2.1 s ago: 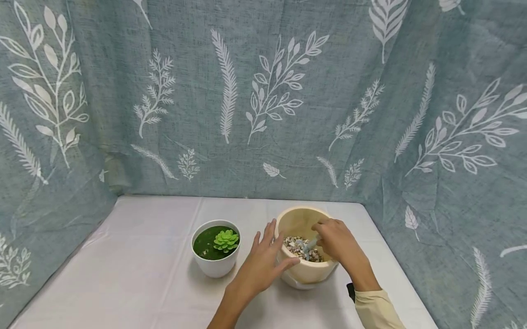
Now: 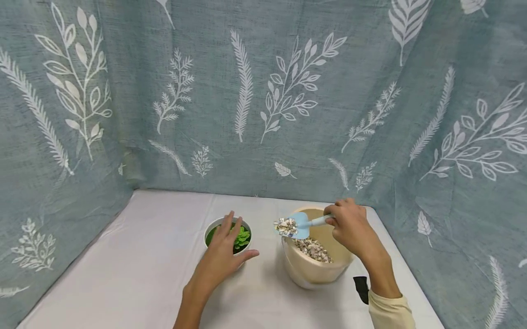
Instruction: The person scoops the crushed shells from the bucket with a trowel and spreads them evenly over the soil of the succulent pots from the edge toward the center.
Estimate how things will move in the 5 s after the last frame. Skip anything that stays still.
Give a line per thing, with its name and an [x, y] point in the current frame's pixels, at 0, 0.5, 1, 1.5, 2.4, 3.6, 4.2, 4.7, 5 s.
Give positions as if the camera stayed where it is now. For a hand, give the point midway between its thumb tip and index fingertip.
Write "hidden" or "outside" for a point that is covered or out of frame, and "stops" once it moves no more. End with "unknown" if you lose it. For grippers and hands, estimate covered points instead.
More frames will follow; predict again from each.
light blue trowel: [306, 224] [252, 230] [249, 228] [249, 229] [329, 233] [326, 251] [325, 246] [331, 240] [334, 238]
left hand: [239, 232] [210, 239] [210, 239] [210, 239] [256, 232] [291, 242] stops
right hand: [311, 218] [260, 222] [259, 220] [261, 219] [335, 225] [323, 243] [329, 237] [335, 232] [338, 231]

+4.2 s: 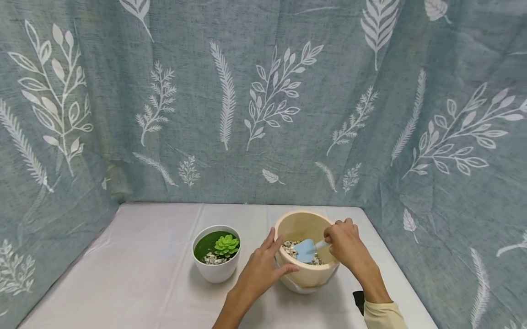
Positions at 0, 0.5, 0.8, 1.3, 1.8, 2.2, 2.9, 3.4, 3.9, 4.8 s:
light blue trowel: [313, 249] [318, 242] [321, 241] [306, 234] [269, 238] [245, 239] [235, 236] [247, 228] [302, 224] [315, 243]
left hand: [279, 247] [279, 247] [278, 247] [258, 243] [214, 244] [199, 248] [198, 246] [198, 246] [239, 238] [275, 243]
right hand: [316, 240] [321, 235] [324, 233] [311, 227] [275, 230] [251, 229] [241, 227] [257, 219] [313, 219] [315, 236]

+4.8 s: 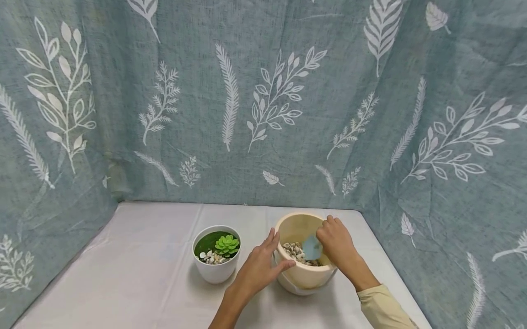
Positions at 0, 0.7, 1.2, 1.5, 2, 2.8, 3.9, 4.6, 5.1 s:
light blue trowel: [315, 245] [308, 250] [319, 242] [322, 240] [301, 232] [229, 239] [228, 232] [310, 227] [317, 244]
left hand: [275, 244] [276, 243] [275, 244] [275, 243] [233, 240] [197, 247] [198, 246] [248, 237] [280, 243]
right hand: [315, 238] [311, 241] [325, 234] [328, 231] [308, 224] [234, 229] [236, 224] [317, 221] [315, 236]

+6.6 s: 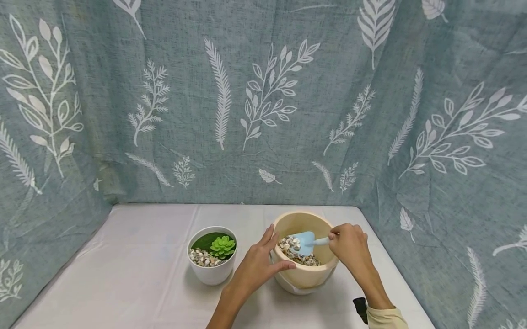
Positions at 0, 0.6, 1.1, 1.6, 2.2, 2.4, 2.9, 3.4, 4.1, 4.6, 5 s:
light blue trowel: [311, 242] [307, 231] [234, 231] [219, 236] [221, 230] [232, 226] [295, 224] [315, 247] [310, 254] [306, 256] [305, 252]
left hand: [277, 245] [256, 239] [193, 243] [191, 245] [192, 245] [194, 244] [238, 239] [273, 247] stops
right hand: [317, 233] [313, 222] [244, 224] [222, 230] [226, 224] [241, 221] [304, 220] [315, 237] [306, 246] [304, 244] [307, 240]

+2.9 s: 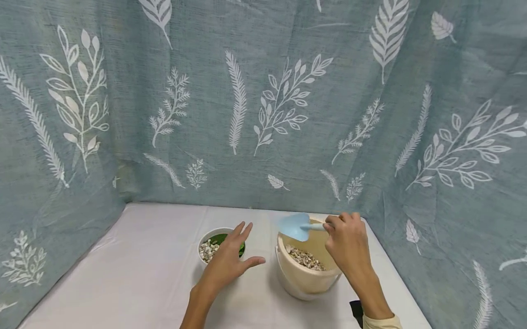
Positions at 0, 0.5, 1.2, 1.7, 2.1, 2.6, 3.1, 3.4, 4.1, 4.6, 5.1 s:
light blue trowel: [305, 227] [323, 250] [317, 257] [313, 259] [313, 255] [320, 251] [324, 247] [320, 238] [247, 230] [232, 231] [231, 229]
left hand: [249, 239] [282, 249] [284, 250] [284, 250] [284, 250] [283, 250] [283, 250] [271, 246] [204, 245] stops
right hand: [313, 223] [323, 241] [314, 250] [312, 248] [314, 244] [323, 239] [331, 237] [327, 227] [254, 221] [235, 226] [234, 223]

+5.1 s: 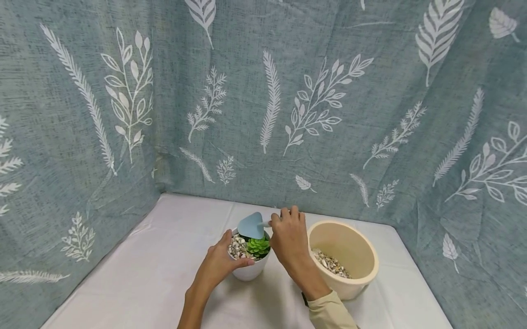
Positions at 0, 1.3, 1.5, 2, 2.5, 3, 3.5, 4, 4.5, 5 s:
light blue trowel: [260, 226] [352, 260] [351, 262] [346, 262] [341, 260] [349, 252] [352, 241] [296, 227] [267, 226] [264, 223]
left hand: [233, 240] [315, 249] [316, 249] [316, 250] [316, 251] [315, 250] [304, 246] [241, 233] [232, 242] [232, 242]
right hand: [263, 221] [349, 247] [346, 250] [344, 252] [343, 249] [356, 242] [359, 232] [305, 217] [272, 219] [268, 216]

